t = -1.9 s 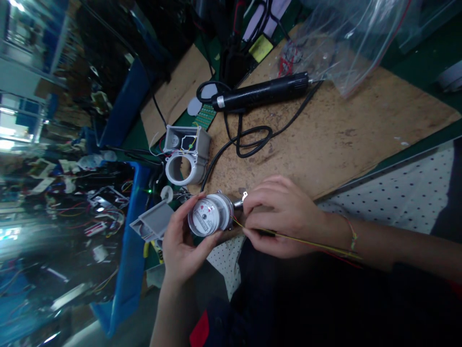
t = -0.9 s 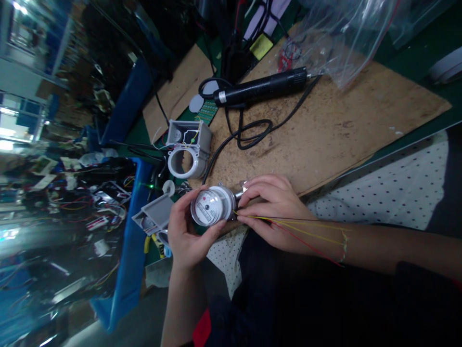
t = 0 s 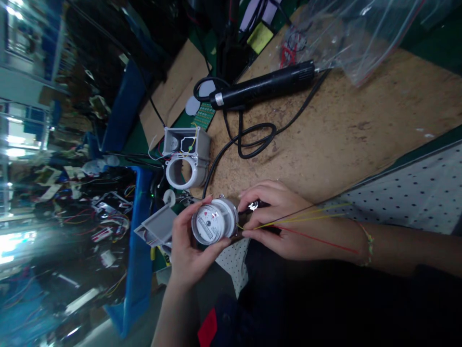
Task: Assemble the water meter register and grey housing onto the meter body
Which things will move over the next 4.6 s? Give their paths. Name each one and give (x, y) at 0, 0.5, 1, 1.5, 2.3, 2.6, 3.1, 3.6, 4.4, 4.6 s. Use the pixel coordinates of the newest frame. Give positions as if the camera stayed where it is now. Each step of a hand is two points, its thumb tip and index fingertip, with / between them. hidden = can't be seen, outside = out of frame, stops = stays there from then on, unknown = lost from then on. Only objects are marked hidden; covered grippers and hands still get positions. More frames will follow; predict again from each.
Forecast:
water meter with white dial, metal body and wires: (215, 221) (216, 223) (218, 221) (222, 215) (221, 224) (223, 222) (228, 225) (232, 221) (237, 216) (234, 217)
left hand: (229, 239)/(200, 205) (233, 239)/(201, 204) (236, 232)/(199, 206) (235, 235)/(205, 199) (245, 242)/(208, 207) (239, 260)/(216, 207) (238, 231)/(195, 188) (242, 229)/(215, 181) stops
right hand: (247, 236)/(250, 234) (247, 237)/(251, 237) (246, 223)/(251, 224) (243, 209)/(247, 210) (242, 245)/(191, 208) (242, 237)/(204, 211) (250, 239)/(212, 220) (241, 234)/(211, 216) (235, 230)/(218, 204) (229, 232)/(216, 204)

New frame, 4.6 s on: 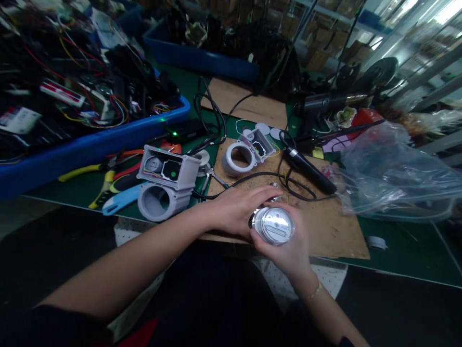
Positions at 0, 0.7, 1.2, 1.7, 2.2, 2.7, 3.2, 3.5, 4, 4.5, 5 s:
water meter with white dial, metal body and wires: (272, 224) (274, 224) (272, 216) (267, 206) (262, 214) (263, 216) (271, 223) (275, 224) stops
left hand: (258, 233)/(282, 192) (265, 227)/(269, 189) (265, 229)/(277, 198) (264, 218)/(261, 187) (263, 226)/(272, 198) (268, 232)/(275, 199) (281, 262)/(267, 204) (289, 255)/(268, 205) (287, 251)/(269, 211) (289, 232)/(267, 213) (288, 231)/(266, 213)
right hand: (254, 230)/(270, 206) (262, 247)/(288, 210) (271, 242)/(286, 212) (265, 235)/(279, 200) (257, 232)/(269, 209) (255, 237)/(267, 207) (250, 247)/(260, 202) (258, 251)/(264, 202) (252, 247)/(263, 204) (262, 234)/(267, 208) (264, 233)/(268, 208)

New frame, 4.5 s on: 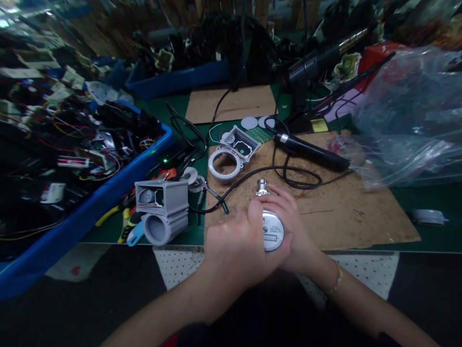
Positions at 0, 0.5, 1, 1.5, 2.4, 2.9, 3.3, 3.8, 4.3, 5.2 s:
water meter with white dial, metal body and wires: (271, 228) (271, 228) (271, 228) (271, 227) (264, 228) (266, 230) (267, 230) (265, 230) (264, 226) (254, 230)
left hand: (285, 233)/(258, 217) (285, 232)/(257, 217) (284, 229)/(256, 217) (287, 234)/(256, 218) (273, 267)/(255, 186) (275, 256)/(270, 201) (272, 246)/(268, 202) (274, 255)/(270, 202) (275, 258)/(271, 210) (264, 251)/(260, 214)
right hand: (258, 240)/(255, 212) (261, 238)/(256, 211) (259, 236)/(256, 213) (256, 238)/(256, 213) (259, 267)/(275, 197) (244, 257)/(241, 217) (245, 248)/(245, 219) (245, 262)/(243, 214) (293, 180)/(277, 183) (301, 200)/(283, 203)

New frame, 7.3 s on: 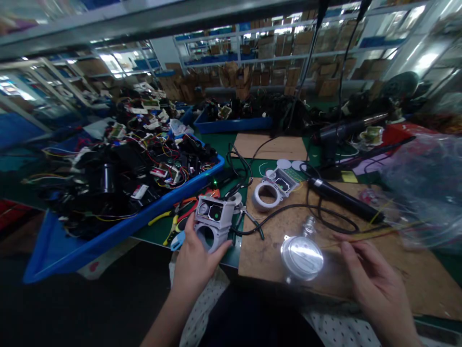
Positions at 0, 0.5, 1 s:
grey plastic meter housing: (213, 222) (221, 220) (224, 221)
left hand: (226, 240)/(192, 212) (228, 241)/(193, 222) (236, 243)/(194, 227)

